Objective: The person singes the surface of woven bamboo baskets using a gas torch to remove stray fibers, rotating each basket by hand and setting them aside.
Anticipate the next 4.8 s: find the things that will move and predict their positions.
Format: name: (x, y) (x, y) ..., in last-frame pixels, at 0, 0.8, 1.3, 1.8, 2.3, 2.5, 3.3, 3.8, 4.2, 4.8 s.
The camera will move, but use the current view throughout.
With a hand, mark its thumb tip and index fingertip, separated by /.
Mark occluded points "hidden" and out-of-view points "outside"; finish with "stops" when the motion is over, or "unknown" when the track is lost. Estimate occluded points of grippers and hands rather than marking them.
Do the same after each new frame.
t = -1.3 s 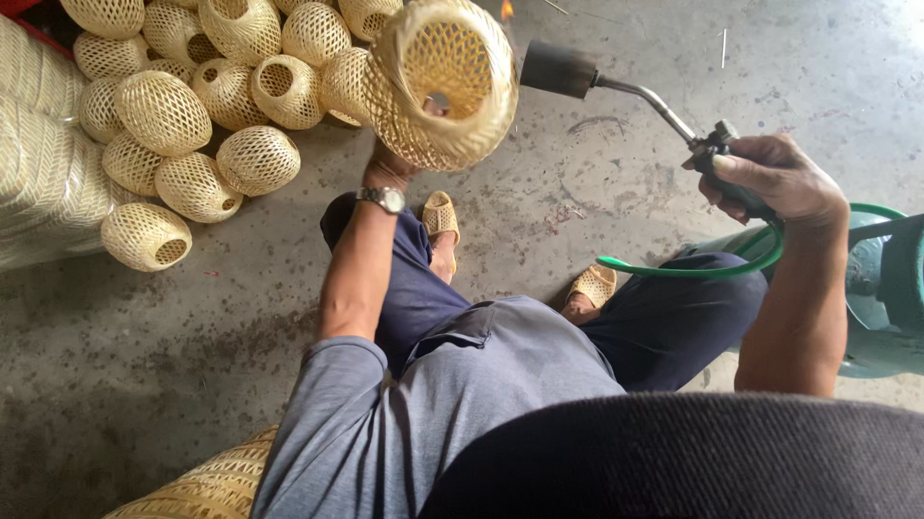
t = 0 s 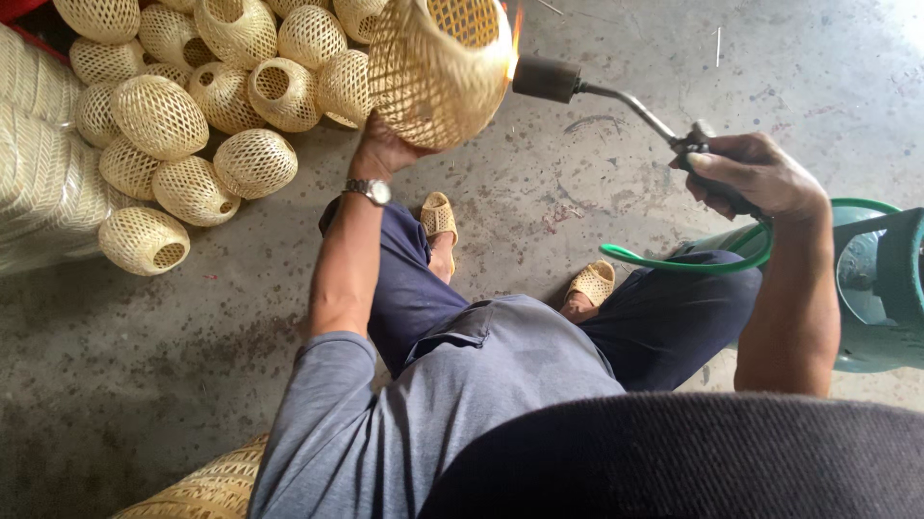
woven bamboo basket: (440, 69) (457, 48) (448, 51) (447, 58) (419, 53) (417, 49) (428, 82) (430, 78) (430, 66) (429, 64)
gas torch with green hose: (661, 125) (617, 134) (600, 118) (623, 128) (624, 130) (619, 139) (638, 135) (637, 125) (617, 147) (606, 127)
left hand: (393, 80)/(435, 85) (404, 101)/(439, 98) (417, 97)/(427, 98) (385, 88)/(403, 81) (358, 80)/(373, 62) (353, 72)/(370, 55) (344, 54)/(370, 56) (354, 67)/(380, 58) (360, 74)/(382, 61) (365, 89)/(391, 77)
right hand: (693, 159)/(687, 173) (645, 169)/(652, 194) (616, 161)/(626, 188) (638, 170)/(646, 199) (647, 171)/(650, 197) (644, 177)/(648, 201) (665, 166)/(659, 186) (656, 154)/(664, 184) (645, 169)/(658, 197) (629, 163)/(637, 188)

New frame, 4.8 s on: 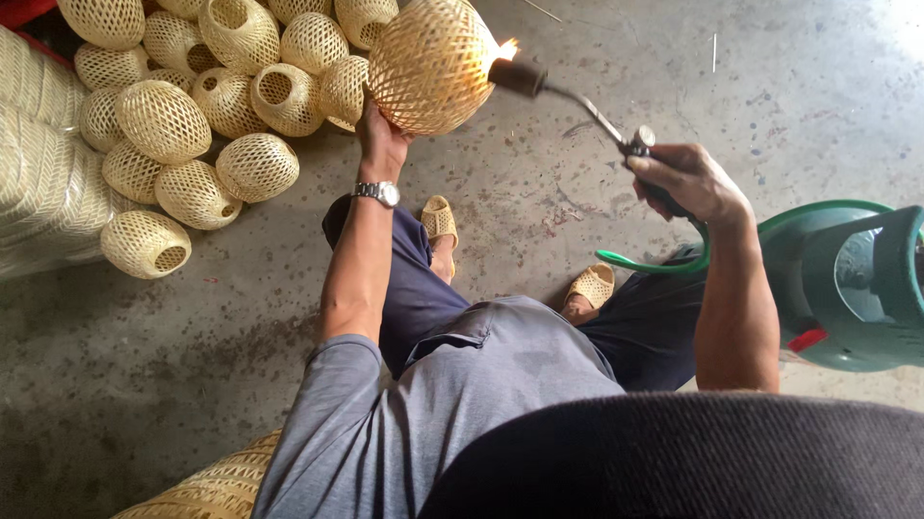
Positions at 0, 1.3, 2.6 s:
woven bamboo basket: (432, 65) (452, 74) (494, 164)
gas torch with green hose: (609, 130) (584, 164) (743, 117)
left hand: (368, 88)/(394, 77) (385, 84)/(410, 93) (440, 162)/(464, 161)
right hand: (631, 165)/(639, 191) (616, 194)/(626, 214) (730, 149)/(717, 161)

